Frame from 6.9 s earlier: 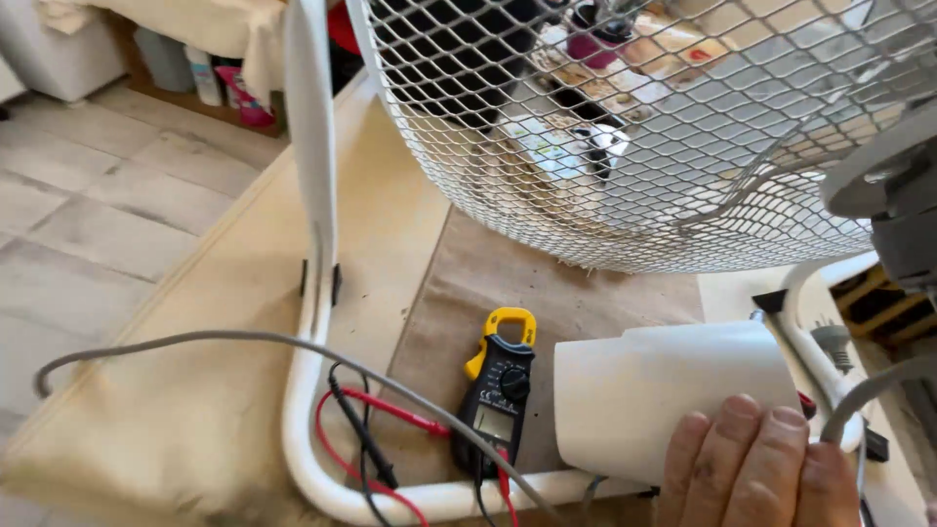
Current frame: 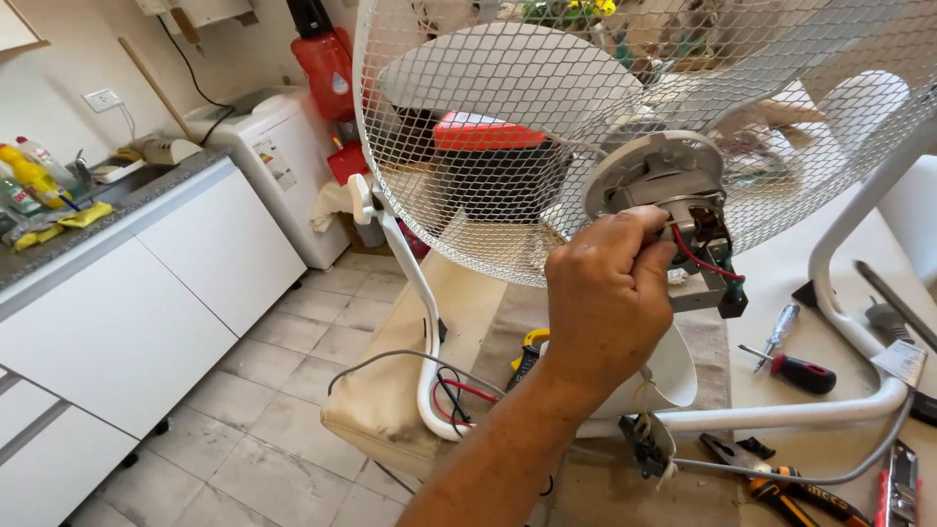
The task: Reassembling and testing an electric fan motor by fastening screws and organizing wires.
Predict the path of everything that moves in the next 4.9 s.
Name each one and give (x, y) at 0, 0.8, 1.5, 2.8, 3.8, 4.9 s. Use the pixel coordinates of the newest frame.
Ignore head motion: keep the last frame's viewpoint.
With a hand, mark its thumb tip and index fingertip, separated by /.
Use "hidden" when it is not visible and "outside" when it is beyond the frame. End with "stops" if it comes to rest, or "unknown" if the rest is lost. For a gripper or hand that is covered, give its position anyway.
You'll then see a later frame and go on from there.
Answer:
long screwdriver with red and black handle: hidden (859, 264) (807, 278) (826, 293) (768, 305) (761, 293)
white electric fan with wire cage: (644, 168) (628, 183) (635, 187) (647, 184) stops
left hand: (670, 236)/(667, 217) (652, 235)/(656, 219) (650, 238)/(648, 220) stops

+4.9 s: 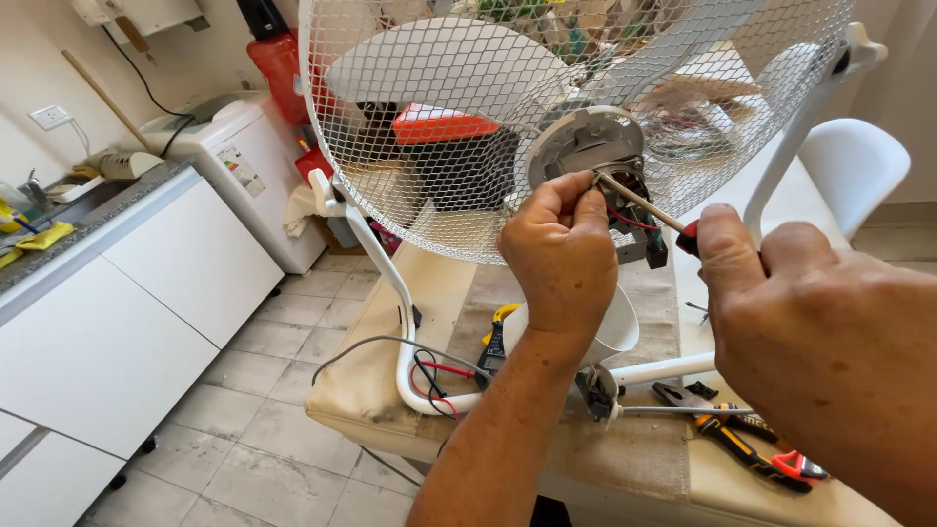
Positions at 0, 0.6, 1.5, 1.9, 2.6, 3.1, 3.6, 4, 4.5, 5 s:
long screwdriver with red and black handle: (691, 237) (664, 269) (687, 235) (684, 172) (681, 181) (684, 176) (687, 225) (669, 237) (686, 252) (624, 276)
white electric fan with wire cage: (589, 149) (585, 152) (590, 157) (590, 157) (592, 162) (591, 168) (594, 167) (596, 164) (598, 163) (608, 161)
left hand: (596, 193)/(593, 176) (599, 197)/(592, 178) (607, 220)/(561, 187) (611, 229)/(556, 191) (614, 240)/(605, 200) (609, 233)/(609, 212) (613, 237)/(586, 201) (613, 233)/(597, 201) (615, 233)/(579, 199) (612, 259)/(597, 262)
right hand: (747, 286)/(723, 210) (672, 299)/(677, 284) (701, 251)/(720, 243) (711, 176)/(711, 139) (695, 189)/(726, 149) (704, 187)/(732, 154) (676, 244)/(691, 254) (656, 272)/(679, 268) (662, 299)/(700, 269) (609, 281)/(619, 246)

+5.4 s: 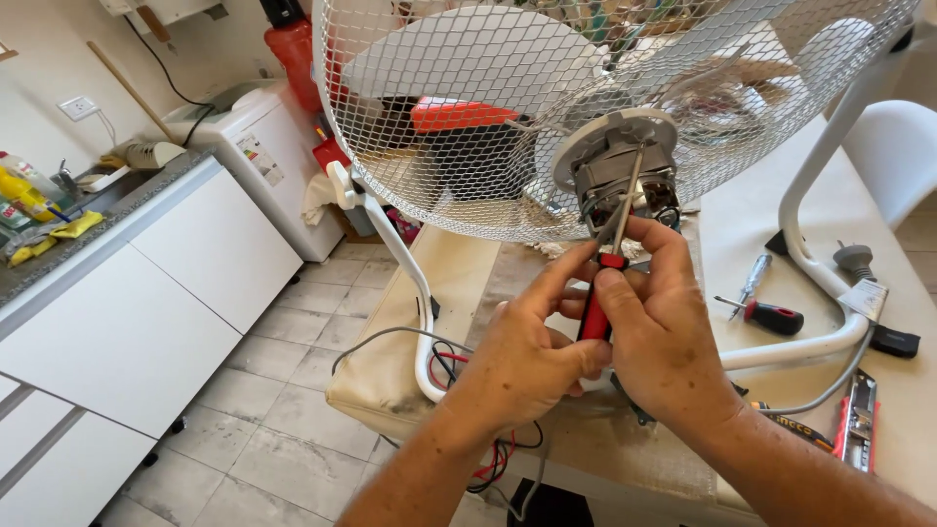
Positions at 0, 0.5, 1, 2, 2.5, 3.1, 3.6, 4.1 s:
long screwdriver with red and black handle: (611, 263) (560, 216) (584, 165) (566, 191) (589, 144) (861, 141) (712, 265) (685, 241)
white electric fan with wire cage: (615, 146) (614, 152) (632, 150) (621, 150) (626, 144) (655, 131) (613, 148) (582, 157)
left hand: (603, 349)/(600, 241) (483, 247)/(521, 200) (542, 127)/(544, 118) (516, 177)/(510, 151) (608, 137)/(577, 102) (740, 142)/(716, 116) (629, 222)/(606, 195) (608, 229)/(592, 229)
right hand: (606, 276)/(613, 228) (661, 209)/(668, 180) (657, 217)/(672, 209) (667, 212)/(699, 217) (655, 221)/(682, 234) (732, 199)/(731, 217) (650, 215)/(652, 190) (638, 211)/(640, 206)

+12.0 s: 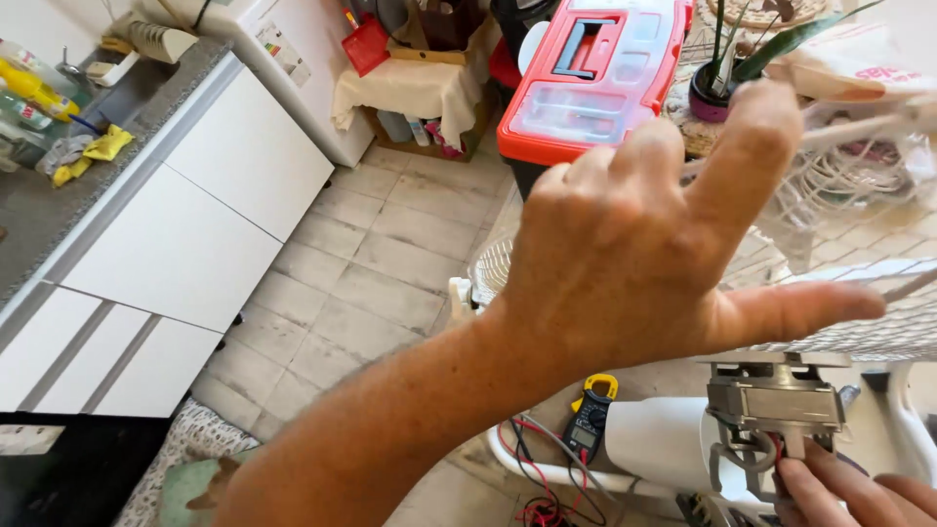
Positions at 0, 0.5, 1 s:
long screwdriver with red and black handle: hidden outside (743, 519)
white electric fan with wire cage: (769, 344) (799, 319) (783, 285)
left hand: (875, 323)/(771, 93) (859, 275)/(675, 169) (781, 159)/(656, 81)
right hand: (794, 490)/(789, 454) (786, 490)/(785, 448) (797, 451)/(792, 415)

